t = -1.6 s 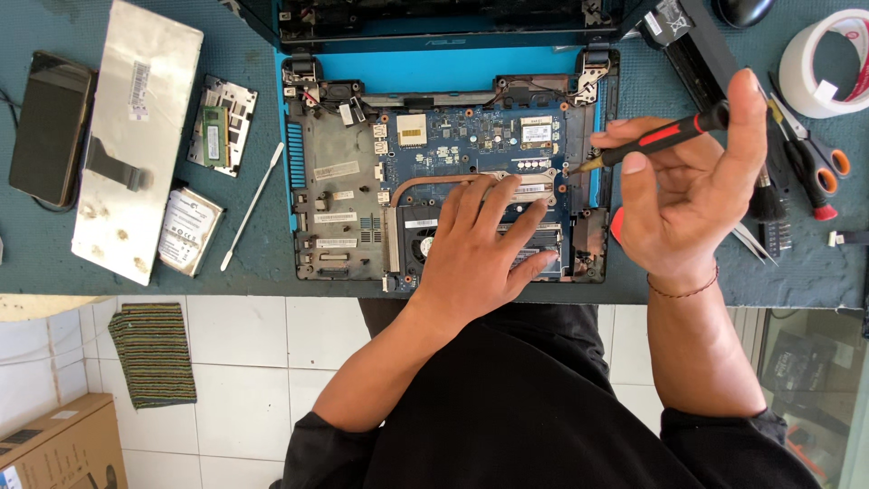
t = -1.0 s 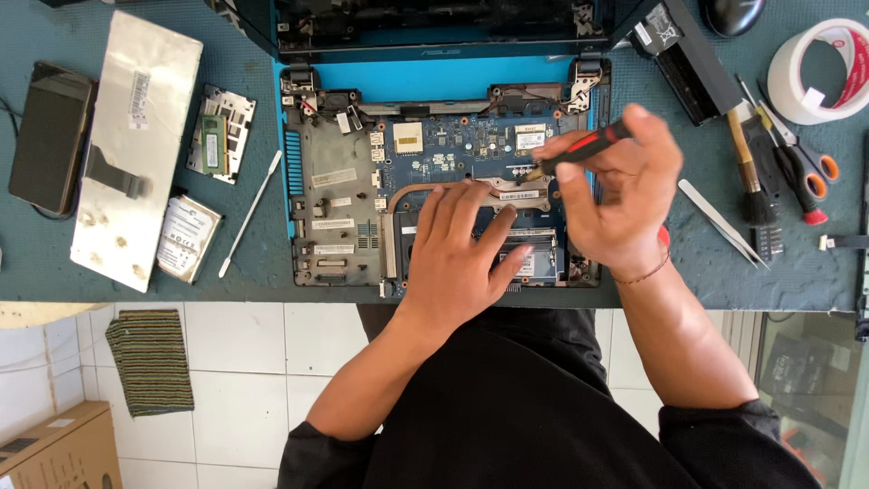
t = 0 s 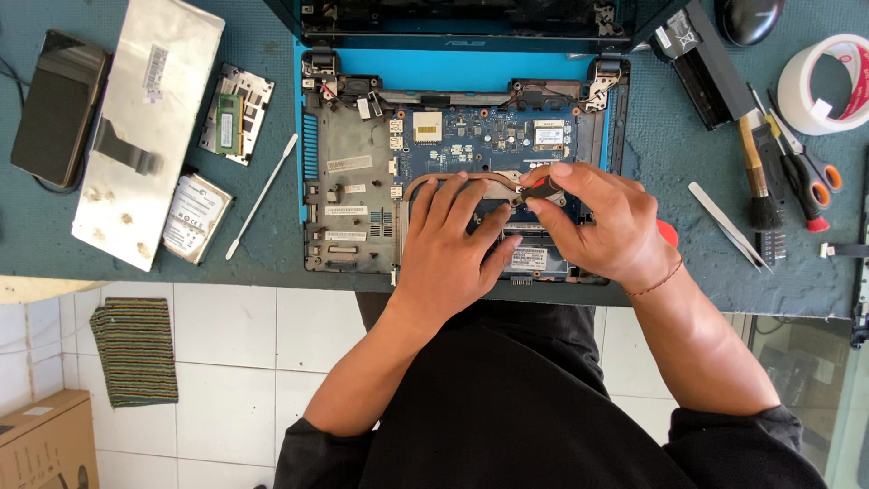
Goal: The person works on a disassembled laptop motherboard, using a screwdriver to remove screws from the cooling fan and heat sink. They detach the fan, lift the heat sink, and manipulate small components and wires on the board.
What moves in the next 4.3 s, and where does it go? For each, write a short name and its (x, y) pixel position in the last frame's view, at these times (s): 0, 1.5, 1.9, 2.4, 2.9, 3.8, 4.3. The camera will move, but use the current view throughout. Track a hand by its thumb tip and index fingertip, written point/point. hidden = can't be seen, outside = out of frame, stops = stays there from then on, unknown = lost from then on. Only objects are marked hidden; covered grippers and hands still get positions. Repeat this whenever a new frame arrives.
black and red screwdriver: (540, 189) (578, 182) (621, 160) (577, 188) (542, 162) (611, 157) (612, 166)
blue laptop motherboard with fan and heat sink: (486, 190) (487, 196) (486, 195) (480, 189) (424, 179) (460, 184) (493, 207)
left hand: (521, 236)/(508, 209) (426, 195)/(389, 154) (405, 186)/(382, 151) (396, 182)/(383, 155) (332, 189)/(307, 148) (379, 188)/(358, 147) (425, 200)/(400, 156)
right hand: (534, 198)/(558, 165) (537, 180)/(603, 198) (660, 134)/(642, 163) (606, 164)/(592, 184) (571, 137)/(548, 150) (639, 164)/(618, 150) (624, 184)/(618, 166)

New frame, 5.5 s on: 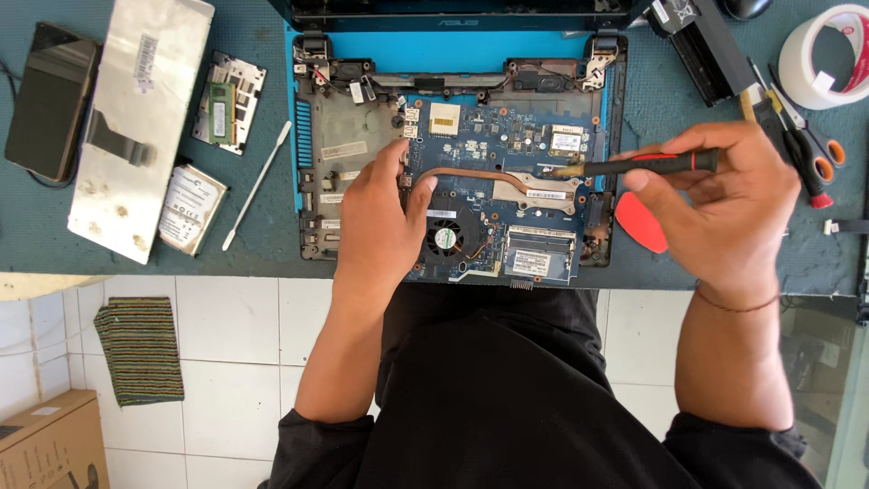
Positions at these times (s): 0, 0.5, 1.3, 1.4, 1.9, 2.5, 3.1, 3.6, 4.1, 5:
black and red screwdriver: (638, 164) (579, 183) (545, 197) (543, 200) (537, 197) (539, 182) (540, 194) (541, 194) (546, 197) (602, 179)
left hand: (429, 177)/(406, 143) (437, 171)/(403, 138) (527, 233)/(519, 212) (527, 232)/(518, 213) (524, 236)/(512, 215) (531, 306)/(515, 221) (521, 301)/(512, 224) (521, 296)/(512, 223) (521, 297)/(516, 218) (528, 264)/(514, 209)
right hand: (626, 172)/(674, 153) (578, 188)/(596, 137) (559, 201)/(538, 168) (559, 205)/(532, 173) (522, 205)/(547, 186) (526, 190)/(546, 173) (514, 209)/(573, 197) (507, 212)/(585, 204) (504, 218)/(598, 204) (579, 148)/(636, 180)

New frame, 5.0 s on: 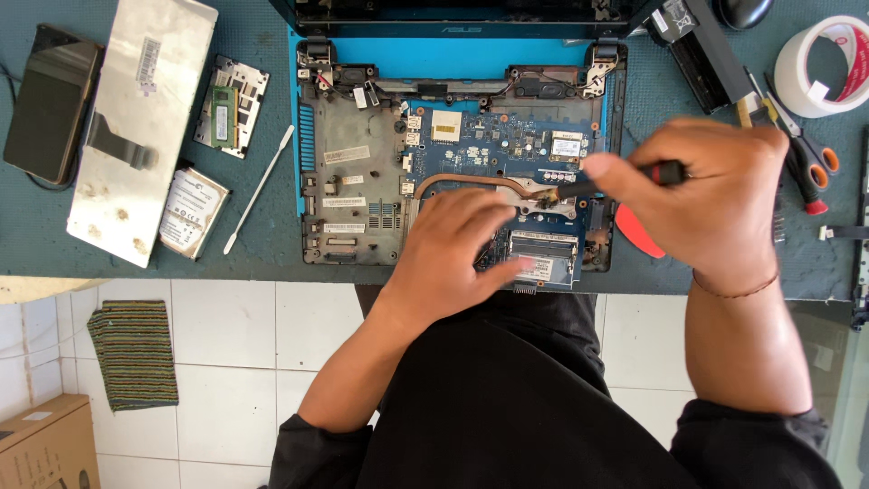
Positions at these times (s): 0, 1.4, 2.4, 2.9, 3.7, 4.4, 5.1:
black and red screwdriver: (604, 185) (619, 224) (620, 222) (659, 180) (635, 161) (603, 175) (613, 171)
left hand: (531, 268)/(516, 213) (498, 226)/(499, 218) (513, 225)/(519, 211) (561, 234)/(555, 180) (578, 277)/(564, 205) (589, 287)/(563, 200) (428, 185)/(407, 160)
right hand: (582, 154)/(638, 186) (624, 232)/(640, 214) (616, 235)/(647, 213) (633, 184)/(706, 147) (613, 167)/(642, 130) (607, 177)/(594, 159) (609, 171)/(612, 150)

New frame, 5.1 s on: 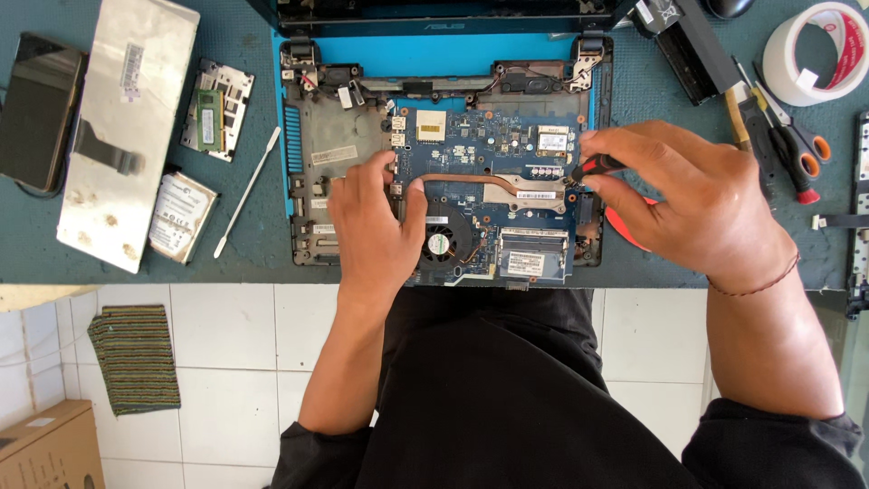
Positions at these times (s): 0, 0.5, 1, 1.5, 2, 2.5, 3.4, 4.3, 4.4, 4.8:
black and red screwdriver: (595, 166) (616, 172) (593, 174) (596, 157) (602, 168) (600, 162) (611, 166) (629, 163) (600, 183) (565, 210)
left hand: (414, 185)/(393, 159) (411, 187)/(395, 173) (413, 186)/(395, 172) (412, 186)/(395, 172) (414, 186)/(396, 172) (413, 186)/(395, 172) (413, 186)/(395, 172) (433, 195)/(420, 185) (487, 231)/(477, 201) (520, 248)/(522, 227)
right hand: (592, 165)/(593, 144) (585, 175)/(619, 146) (582, 188)/(624, 169) (582, 156)/(631, 156) (583, 180)/(636, 160) (579, 178)/(635, 157) (570, 168)/(655, 163) (592, 148)/(636, 153) (595, 147)/(627, 163) (572, 182)/(579, 190)

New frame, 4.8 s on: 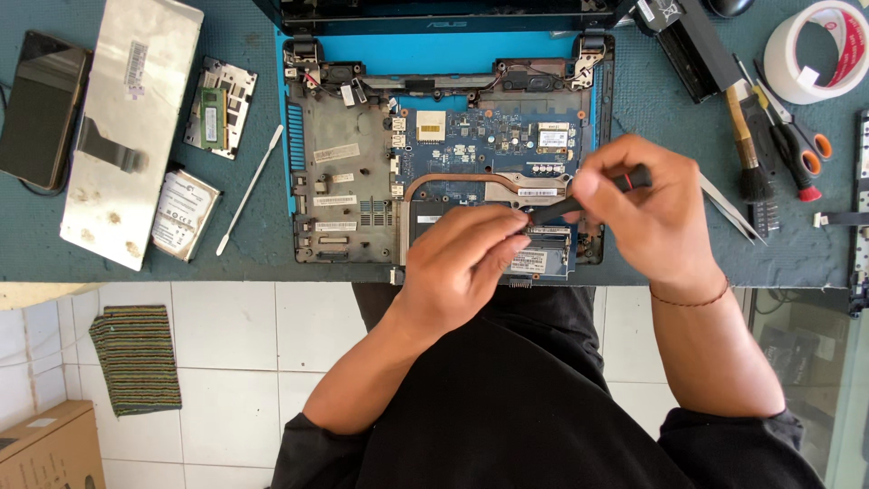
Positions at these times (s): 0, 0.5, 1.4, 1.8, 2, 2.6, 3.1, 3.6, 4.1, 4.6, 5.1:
black and red screwdriver: (568, 205) (567, 207) (599, 211) (602, 229) (588, 234) (607, 208) (624, 186) (613, 189) (612, 191) (601, 197) (575, 204)
left hand: (523, 242)/(524, 221) (505, 228)/(511, 216) (484, 230)/(482, 214) (487, 234)/(482, 217) (481, 225)/(477, 210) (518, 231)/(491, 153) (524, 228)/(524, 202) (459, 212)/(450, 175) stops
right hand: (574, 177)/(582, 185) (561, 211)/(582, 196) (624, 209)/(633, 198) (620, 232)/(638, 217) (599, 250)/(630, 236) (613, 208)/(636, 193) (607, 193)/(625, 169) (600, 196)/(617, 172) (601, 198)/(613, 176) (593, 200)/(600, 181) (580, 213)/(580, 196)

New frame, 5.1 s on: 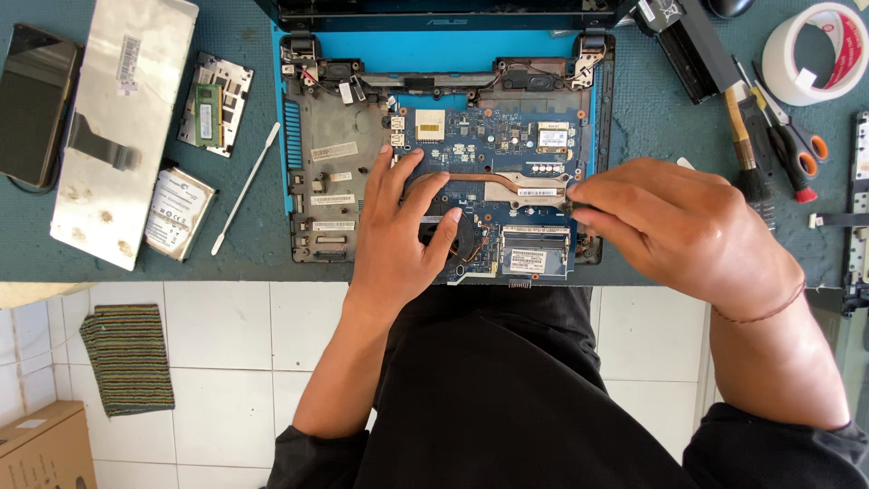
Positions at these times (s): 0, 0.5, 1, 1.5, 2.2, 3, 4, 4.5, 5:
black and red screwdriver: (576, 204) (597, 197) (575, 187) (622, 197) (593, 197) (615, 197) (556, 234) (552, 243) (585, 240)
left hand: (455, 211)/(446, 175) (455, 211)/(446, 175) (454, 212)/(445, 176) (454, 210)/(445, 176) (455, 210)/(446, 176) (455, 210)/(446, 176) (502, 252)/(506, 239) (488, 253)/(503, 249) (456, 242)/(444, 215)
right hand: (581, 213)/(581, 196) (602, 217)/(603, 177) (564, 192)/(585, 187) (565, 200)/(655, 201) (590, 212)/(575, 180) (568, 193)/(646, 201) (567, 219)/(575, 225) (564, 217)/(569, 244) (622, 223)/(606, 229)

